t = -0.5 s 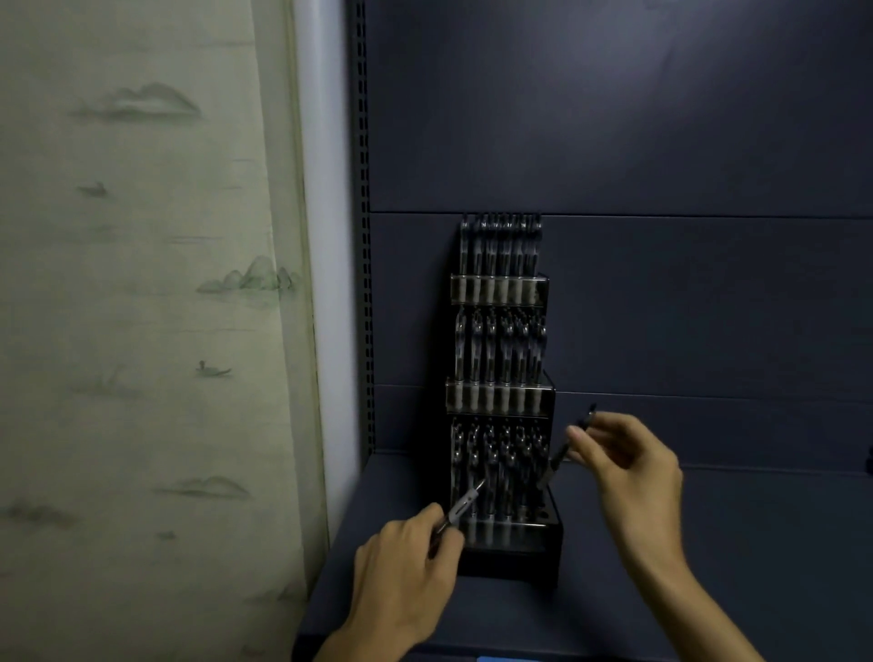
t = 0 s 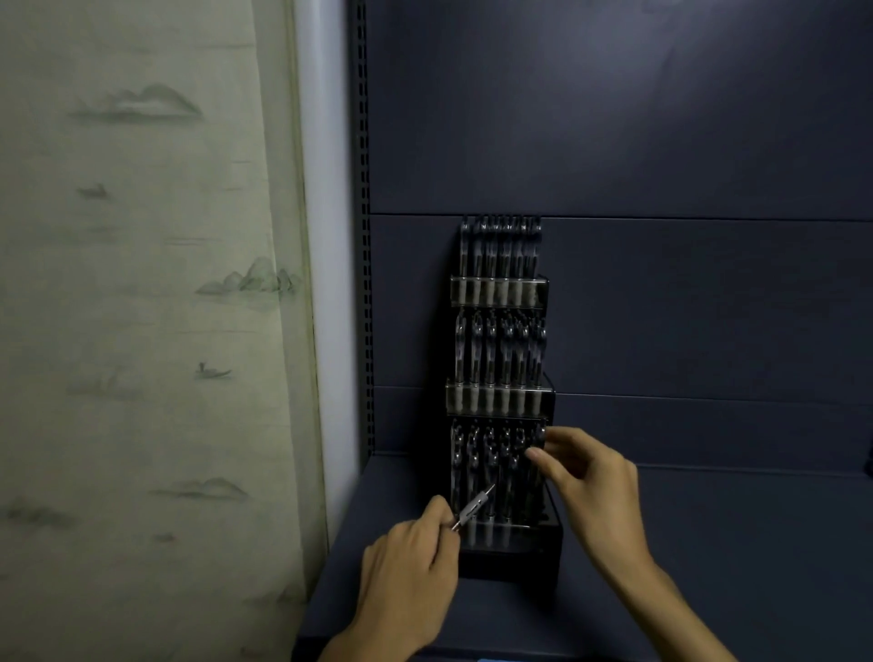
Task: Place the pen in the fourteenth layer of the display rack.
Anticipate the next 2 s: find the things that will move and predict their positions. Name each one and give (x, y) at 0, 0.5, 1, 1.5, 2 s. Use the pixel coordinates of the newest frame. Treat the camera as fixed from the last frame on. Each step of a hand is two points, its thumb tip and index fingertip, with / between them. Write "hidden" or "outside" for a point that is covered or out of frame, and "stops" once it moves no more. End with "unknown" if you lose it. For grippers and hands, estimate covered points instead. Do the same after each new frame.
black gel pen: (535, 475) (530, 496) (536, 497) hidden hidden
black gel pen: (460, 520) (464, 526) (477, 522) (502, 534) (551, 472)
left hand: (447, 511)/(446, 530) (476, 533)/(458, 524) (478, 510)/(486, 500) (506, 513)/(499, 486) (478, 528)/(484, 531)
right hand: (529, 455)/(537, 434) (520, 482)/(530, 472) (535, 486)/(536, 470) (496, 531)/(500, 526) (548, 468)/(556, 463)

